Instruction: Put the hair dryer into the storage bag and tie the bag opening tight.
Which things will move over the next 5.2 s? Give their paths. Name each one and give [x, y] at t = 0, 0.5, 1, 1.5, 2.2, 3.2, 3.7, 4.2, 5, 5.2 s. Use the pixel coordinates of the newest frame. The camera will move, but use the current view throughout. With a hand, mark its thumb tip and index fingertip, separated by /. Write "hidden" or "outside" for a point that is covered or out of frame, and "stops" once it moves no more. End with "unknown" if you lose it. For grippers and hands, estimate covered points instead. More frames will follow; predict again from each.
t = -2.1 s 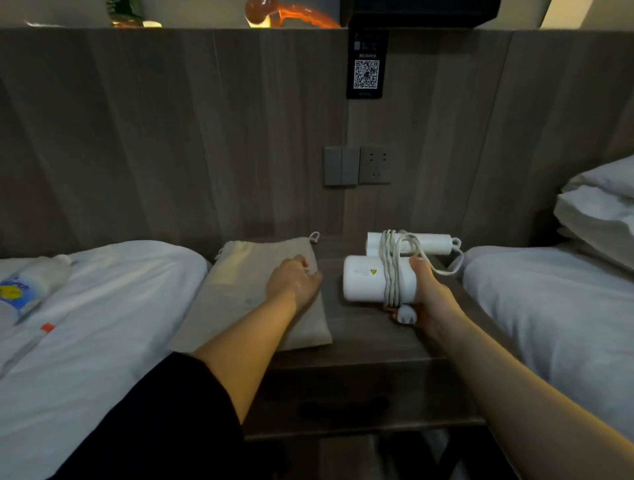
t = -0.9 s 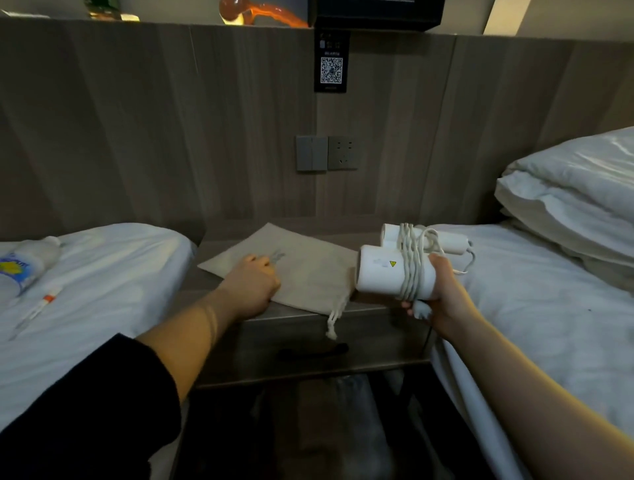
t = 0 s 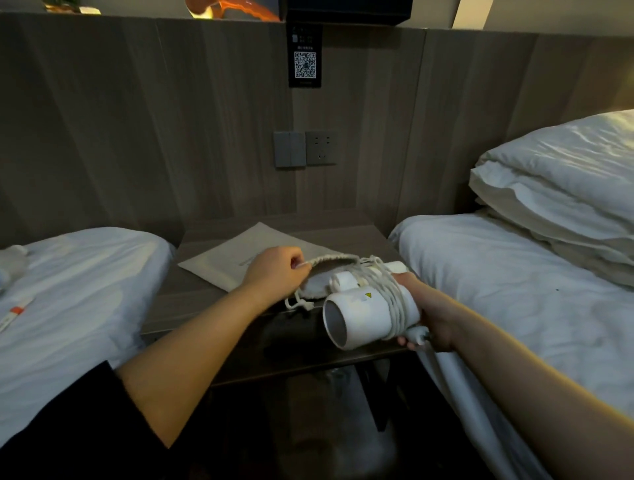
white hair dryer: [372, 306] [353, 284] [348, 283] [348, 279] [345, 274] [339, 276] [336, 275] [334, 271] [327, 273] [330, 273]
beige drawstring storage bag: [250, 251] [243, 259] [244, 263] [245, 261] [253, 256] [253, 255] [267, 259] stops
left hand: [309, 261]/[299, 273] [303, 276]/[297, 284] [314, 272]/[312, 275] [324, 241]/[323, 249] [332, 247]/[334, 245] [327, 266]/[336, 244] [309, 297]/[296, 302] [305, 291]/[290, 300] [288, 284]/[278, 296] [289, 282]/[280, 292]
right hand: [383, 275]/[378, 316] [367, 259]/[354, 293] [351, 259]/[349, 282] [348, 266]/[351, 286] [345, 248]/[335, 277] [338, 260]/[330, 289] [325, 259]/[333, 269] [319, 301]/[318, 286] [355, 260]/[358, 252] [358, 263]/[360, 257]

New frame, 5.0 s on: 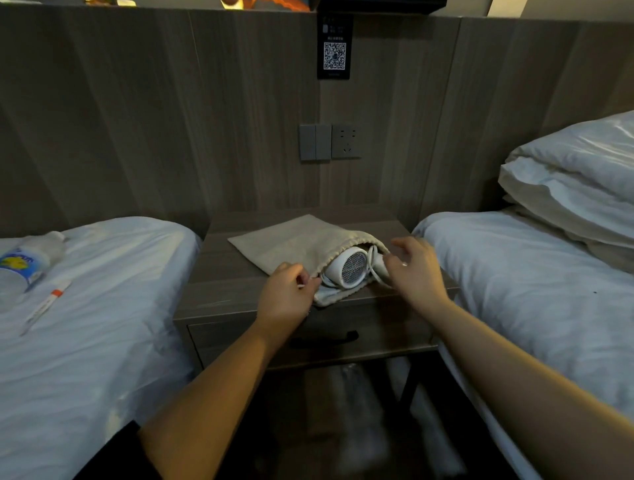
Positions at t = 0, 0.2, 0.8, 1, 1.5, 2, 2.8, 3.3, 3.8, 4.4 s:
white hair dryer: [356, 266] [356, 267] [346, 273] [347, 272] [337, 269] [324, 264] [338, 267] [337, 267] [335, 267] hidden
beige drawstring storage bag: [302, 246] [300, 248] [331, 234] [335, 232] [348, 242] [328, 240] [331, 242] [331, 244] [332, 243] [354, 213]
left hand: [317, 277]/[307, 287] [317, 274]/[308, 284] [354, 303]/[326, 236] [357, 307]/[332, 233] [348, 296]/[330, 234] [293, 269]/[292, 275] [294, 269]/[297, 275] [293, 269]/[294, 281] [286, 269]/[285, 278] [295, 131]/[297, 144]
right hand: [385, 254]/[388, 246] [386, 257]/[387, 252] [377, 315]/[378, 270] [374, 311]/[377, 275] [376, 289]/[382, 286] [321, 266]/[340, 231] [359, 291]/[379, 260] [364, 275]/[384, 268] [386, 269]/[391, 287] [433, 135]/[427, 164]

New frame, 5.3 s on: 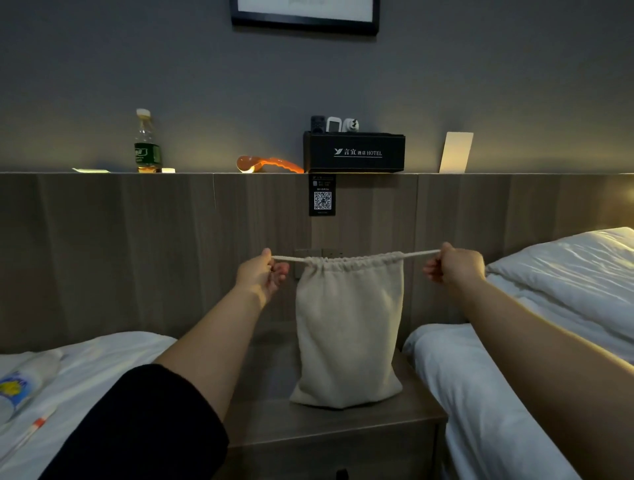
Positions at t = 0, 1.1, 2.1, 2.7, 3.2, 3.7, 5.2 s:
beige drawstring storage bag: [349, 332] [377, 380] [362, 358] [359, 356] [358, 348] [361, 362] [354, 392]
left hand: [267, 252]/[273, 261] [383, 318]/[378, 319] [342, 298]/[329, 293] [326, 278]/[311, 302] [303, 267]/[308, 291] [304, 272]/[313, 285] [338, 332]/[332, 308]
right hand: [444, 246]/[432, 260] [416, 242]/[409, 245] [373, 284]/[395, 288] [392, 286]/[398, 303] [418, 265]/[417, 281] [408, 267]/[404, 277] [374, 378]/[363, 337]

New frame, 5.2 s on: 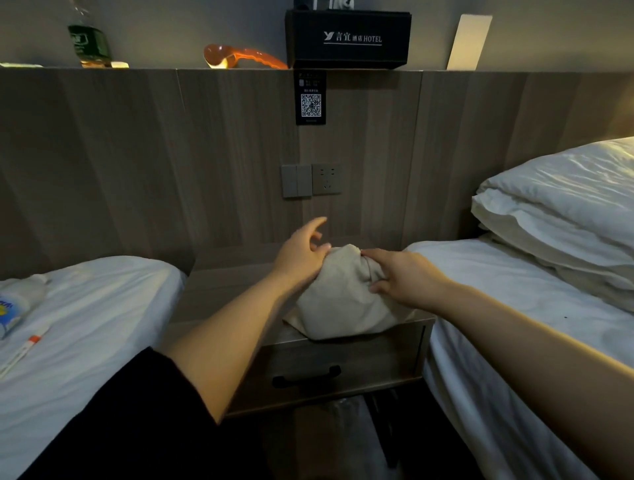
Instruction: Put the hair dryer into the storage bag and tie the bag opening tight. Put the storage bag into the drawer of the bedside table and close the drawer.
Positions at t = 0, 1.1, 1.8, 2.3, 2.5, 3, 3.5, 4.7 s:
beige drawstring storage bag: [347, 299] [396, 397] [400, 419] [363, 366] [350, 365] [338, 402] [322, 392] [331, 395]
wooden drawer with black handle: [307, 371] [256, 393] [315, 414] [307, 464] outside stops
left hand: [331, 243]/[324, 220] [325, 360]/[324, 360] [309, 376]/[310, 374] [282, 350]/[307, 381] [275, 345]/[315, 369] [298, 346]/[307, 378] [309, 360]/[312, 379] [301, 385]/[281, 366]
right hand: [367, 285]/[357, 247] [403, 351]/[416, 360] [414, 374]/[427, 384] [402, 322]/[400, 336] [391, 333]/[385, 339] [383, 387]/[387, 407] [338, 404]/[340, 386] [391, 378]/[380, 370]

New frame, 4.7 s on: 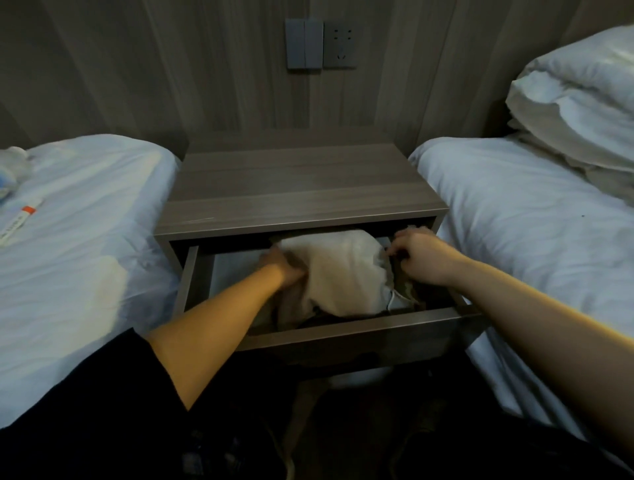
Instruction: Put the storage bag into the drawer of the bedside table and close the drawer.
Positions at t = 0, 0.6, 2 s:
wooden drawer with black handle: [332, 350] [332, 350] [311, 256]
left hand: [306, 266]/[285, 249] [342, 275]/[337, 257] [321, 240]/[314, 193]
right hand: [396, 260]/[386, 254] [355, 281]/[354, 260] [341, 243]/[341, 194]

